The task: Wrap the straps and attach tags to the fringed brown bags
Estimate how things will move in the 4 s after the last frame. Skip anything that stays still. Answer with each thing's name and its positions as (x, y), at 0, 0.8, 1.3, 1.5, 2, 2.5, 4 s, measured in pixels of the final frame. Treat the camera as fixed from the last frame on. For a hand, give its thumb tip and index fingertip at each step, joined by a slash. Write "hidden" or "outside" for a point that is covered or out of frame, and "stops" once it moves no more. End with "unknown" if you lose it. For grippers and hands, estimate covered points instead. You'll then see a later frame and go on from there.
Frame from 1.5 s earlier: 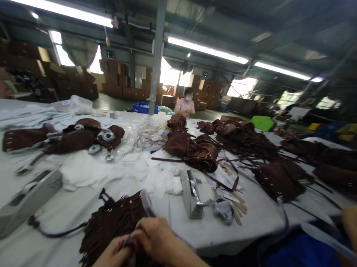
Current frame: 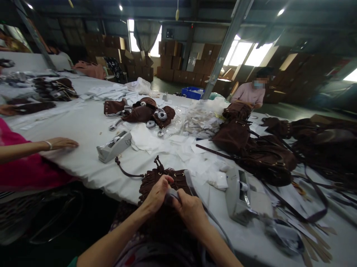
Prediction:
grey wrapped strap: (172, 194) (168, 174) (169, 170) (166, 169) (167, 167) (192, 177) hidden
left hand: (172, 180)/(173, 182) (160, 148)/(162, 155) (163, 148)/(167, 156) (150, 137)/(157, 147) (151, 143)/(157, 151) (174, 164)/(176, 163) (173, 161)/(173, 153)
right hand: (171, 196)/(173, 199) (161, 180)/(170, 179) (162, 178)/(168, 175) (160, 178)/(164, 167) (164, 165)/(165, 171) (166, 179)/(170, 177) (167, 173)/(165, 172)

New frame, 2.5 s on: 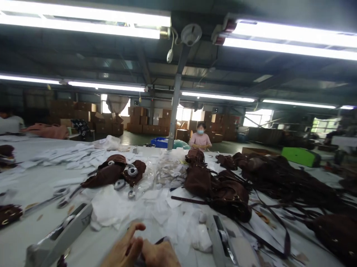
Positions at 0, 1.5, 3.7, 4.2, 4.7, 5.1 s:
grey wrapped strap: (163, 242) hidden hidden (139, 232) (149, 227) (142, 222)
left hand: (141, 230)/(144, 228) (139, 227)/(140, 216) unknown
right hand: (135, 260)/(139, 253) (135, 248)/(133, 247) unknown

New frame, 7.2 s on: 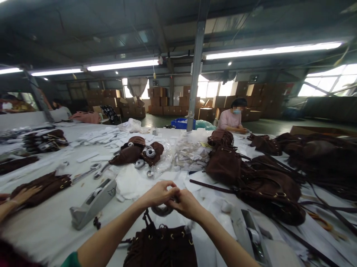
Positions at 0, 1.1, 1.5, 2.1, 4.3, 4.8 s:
grey wrapped strap: (162, 207) (173, 203) (166, 225) (163, 229) hidden hidden
left hand: (176, 184)/(173, 185) (171, 182)/(173, 186) (170, 212)/(163, 222) (163, 214)/(161, 225) unknown
right hand: (168, 201)/(171, 203) (171, 202)/(174, 206) (168, 220)/(171, 220) (190, 202)/(185, 213) unknown

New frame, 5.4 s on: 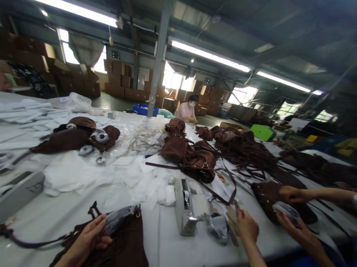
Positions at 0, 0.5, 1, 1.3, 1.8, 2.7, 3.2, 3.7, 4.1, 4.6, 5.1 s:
grey wrapped strap: (114, 221) (118, 211) (119, 215) (120, 213) (113, 214) (102, 225) (102, 226) (105, 223) (104, 229) (106, 224) (114, 225)
cardboard strip: (233, 217) (125, 228) (117, 228) (117, 220) (108, 221) hidden hidden hidden (105, 232) (107, 233) (109, 233)
left hand: (109, 220)/(106, 214) (113, 206)/(113, 210) (113, 216)/(105, 199) (113, 215)/(117, 213) (107, 213)/(110, 214) (104, 232)/(109, 228) (105, 234)/(109, 233) (107, 228)/(107, 231) (108, 225)/(107, 228) (107, 221)/(107, 222) (112, 229)/(109, 233)
right hand: (238, 207)/(236, 210) (123, 229)/(123, 237) (113, 222)/(115, 222) (112, 217)/(114, 219) (109, 224)/(116, 219) (108, 224)/(105, 226) (106, 227)/(104, 225) (107, 225)/(102, 226) (108, 230)/(99, 226) (110, 228)/(100, 223) (194, 208)/(191, 213)

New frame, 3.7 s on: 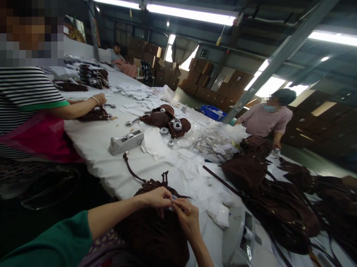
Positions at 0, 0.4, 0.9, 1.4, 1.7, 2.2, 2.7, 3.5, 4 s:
grey wrapped strap: (173, 200) (171, 204) (173, 201) (178, 207) (177, 208) (178, 208) (175, 206) (172, 202) (177, 199)
cardboard strip: hidden (171, 207) (171, 208) (171, 209) (170, 210) (170, 209) (174, 211) (173, 210) (180, 203)
piece of clear tape: hidden hidden hidden hidden (251, 263) outside (208, 243) (175, 211) (180, 203)
left hand: (174, 205)/(172, 207) (174, 203)/(172, 204) (175, 200)/(172, 200) (175, 209)/(171, 209) (175, 210)/(170, 209) (175, 211)/(170, 210) (178, 213)/(174, 212) (173, 215)/(178, 209) (179, 204)/(180, 202)
right hand: (174, 203)/(171, 200) (174, 208)/(170, 199) (174, 206)/(170, 197) outside (255, 263)/(250, 266) outside (206, 261)/(202, 260) (176, 210)/(173, 222) (182, 207)/(189, 207)

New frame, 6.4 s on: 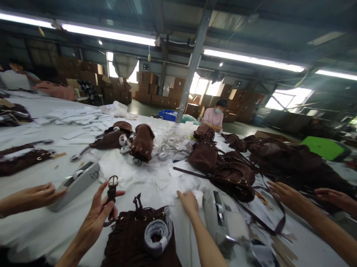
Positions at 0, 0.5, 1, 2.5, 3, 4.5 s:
brown buckle strap: (112, 196) (128, 204) (147, 223) (145, 229) (146, 227) (142, 222)
small white wrapping sheet: (184, 185) (185, 188) (195, 201) (196, 196) (199, 217) (171, 193)
left hand: (114, 200)/(108, 182) (126, 202)/(136, 209) (151, 223)/(148, 226) (155, 228)/(150, 237) (156, 227)/(149, 236) (151, 221)/(148, 231)
right hand: (180, 192)/(182, 196) (194, 189)/(196, 196) (190, 208)/(194, 215) (192, 200)/(193, 199) (199, 226)/(199, 226) (172, 190)/(174, 189)

